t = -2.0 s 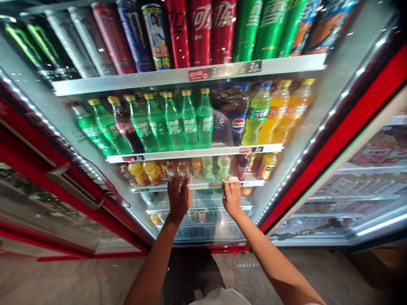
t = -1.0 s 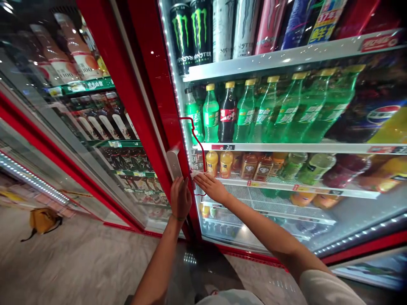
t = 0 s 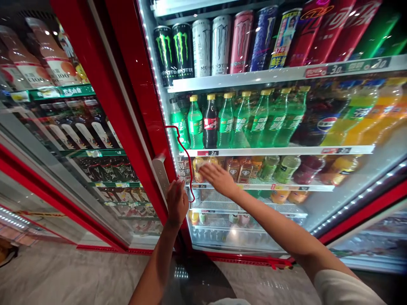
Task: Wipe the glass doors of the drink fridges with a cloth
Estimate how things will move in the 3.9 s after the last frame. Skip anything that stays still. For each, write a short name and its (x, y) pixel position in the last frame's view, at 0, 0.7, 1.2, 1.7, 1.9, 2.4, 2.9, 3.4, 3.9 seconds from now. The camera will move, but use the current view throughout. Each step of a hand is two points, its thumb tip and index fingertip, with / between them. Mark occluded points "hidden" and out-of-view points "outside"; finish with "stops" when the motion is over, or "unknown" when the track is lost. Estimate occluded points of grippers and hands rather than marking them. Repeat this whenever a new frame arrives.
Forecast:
small white cloth: (203, 167) (223, 168) (221, 159) (282, 156) (312, 155) (397, 159) (311, 159) (228, 156) (180, 164)
left hand: (183, 191)/(184, 181) (200, 188)/(203, 177) (207, 179)/(209, 168) (253, 178)/(260, 165) (277, 178)/(287, 166) (302, 180)/(310, 168) (255, 180)/(259, 168) (203, 179)/(202, 167) (175, 185)/(172, 173)
right hand: (209, 178)/(197, 172) (226, 180)/(217, 173) (226, 171)/(216, 163) (281, 170)/(273, 161) (310, 171)/(301, 160) (375, 177)/(388, 160) (298, 176)/(307, 159) (226, 170)/(219, 160) (184, 178)/(175, 169)

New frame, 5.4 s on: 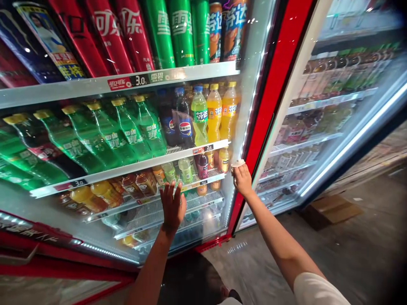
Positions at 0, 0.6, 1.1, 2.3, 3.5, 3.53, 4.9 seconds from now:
small white cloth: (238, 164) (196, 182) (120, 204) (153, 192) (235, 167) (236, 160) (211, 179)
left hand: (181, 195)/(181, 184) (148, 207)/(146, 196) (82, 234)/(78, 222) (123, 219)/(123, 206) (201, 186)/(196, 175) (201, 185)/(196, 175) (193, 189)/(193, 177)
right hand: (233, 176)/(229, 167) (191, 196)/(188, 184) (123, 217)/(108, 213) (156, 203)/(145, 200) (231, 179)/(231, 165) (232, 175)/(232, 162) (212, 191)/(206, 176)

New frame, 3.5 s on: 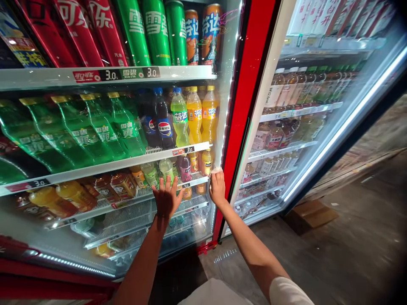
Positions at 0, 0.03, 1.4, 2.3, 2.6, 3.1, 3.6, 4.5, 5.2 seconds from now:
small white cloth: (217, 170) (217, 163) (191, 181) (167, 184) (155, 158) (129, 168) (100, 182) outside (33, 207)
left hand: (182, 189)/(176, 178) (182, 188)/(176, 178) (173, 192)/(173, 179) (149, 195)/(143, 181) (125, 198)/(113, 185) (81, 208)/(62, 196) (57, 222)/(53, 207) outside outside
right hand: (213, 182)/(212, 168) (213, 179)/(213, 165) (192, 195)/(185, 178) (167, 197)/(160, 181) (152, 183)/(143, 166) (123, 193)/(114, 176) (97, 206)/(83, 191) (14, 230)/outside (47, 223)/(15, 220)

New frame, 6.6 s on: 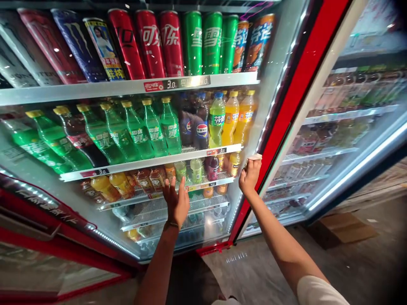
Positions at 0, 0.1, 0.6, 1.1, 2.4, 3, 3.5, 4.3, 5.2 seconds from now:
small white cloth: (255, 158) (248, 160) (166, 176) (88, 196) (214, 181) (250, 160) (245, 150) (141, 170) (90, 211)
left hand: (184, 191)/(184, 179) (179, 192)/(178, 180) (123, 202)/(121, 189) (49, 229)/(41, 214) (180, 197)/(181, 185) (201, 189)/(203, 178) (192, 188)/(192, 177) (106, 205)/(100, 192) (41, 239)/(32, 226)
right hand: (243, 171)/(247, 159) (234, 173)/(240, 160) (161, 192)/(155, 180) (90, 212)/(77, 205) (213, 190)/(208, 185) (241, 172)/(242, 162) (234, 165)/(242, 152) (142, 186)/(130, 176) (100, 219)/(82, 218)

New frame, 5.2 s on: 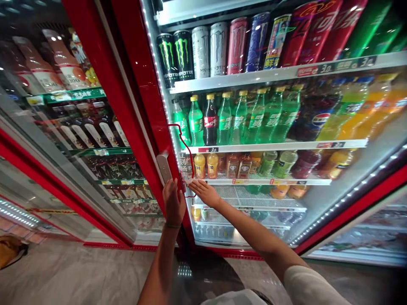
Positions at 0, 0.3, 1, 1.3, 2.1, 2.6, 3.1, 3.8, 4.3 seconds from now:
small white cloth: (191, 181) (209, 153) (291, 156) (342, 151) (341, 177) (290, 162) (213, 152) (199, 179) (228, 165)
left hand: (179, 191)/(176, 179) (195, 186)/(193, 174) (266, 176)/(268, 164) (295, 174)/(300, 162) (274, 179)/(278, 168) (234, 181)/(237, 168) (192, 179)/(192, 168) (183, 187)/(184, 175) (209, 179)/(210, 168)
right hand: (198, 190)/(187, 185) (213, 169)/(204, 160) (286, 172)/(280, 161) (330, 167)/(326, 155) (324, 188)/(331, 176) (277, 177)/(281, 163) (211, 166)/(206, 155) (206, 188)/(196, 182) (229, 177)/(222, 169)

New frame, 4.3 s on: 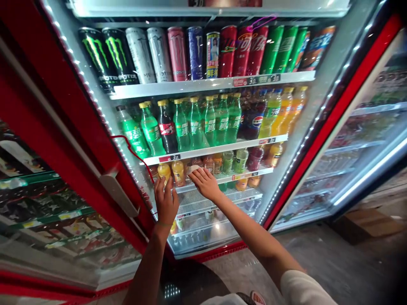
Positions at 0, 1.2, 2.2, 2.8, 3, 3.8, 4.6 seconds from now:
small white cloth: (193, 169) (278, 140) (293, 137) (224, 153) (201, 157) (152, 172) (231, 159)
left hand: (173, 189)/(172, 177) (247, 165)/(248, 155) (250, 167)/(249, 156) (205, 176)/(203, 164) (184, 180)/(180, 168) (141, 199)/(136, 185) (222, 173)/(224, 162)
right hand: (195, 181)/(188, 174) (270, 155)/(270, 145) (281, 152)/(289, 139) (223, 167)/(218, 157) (203, 172)/(196, 162) (162, 185)/(148, 179) (234, 169)/(226, 164)

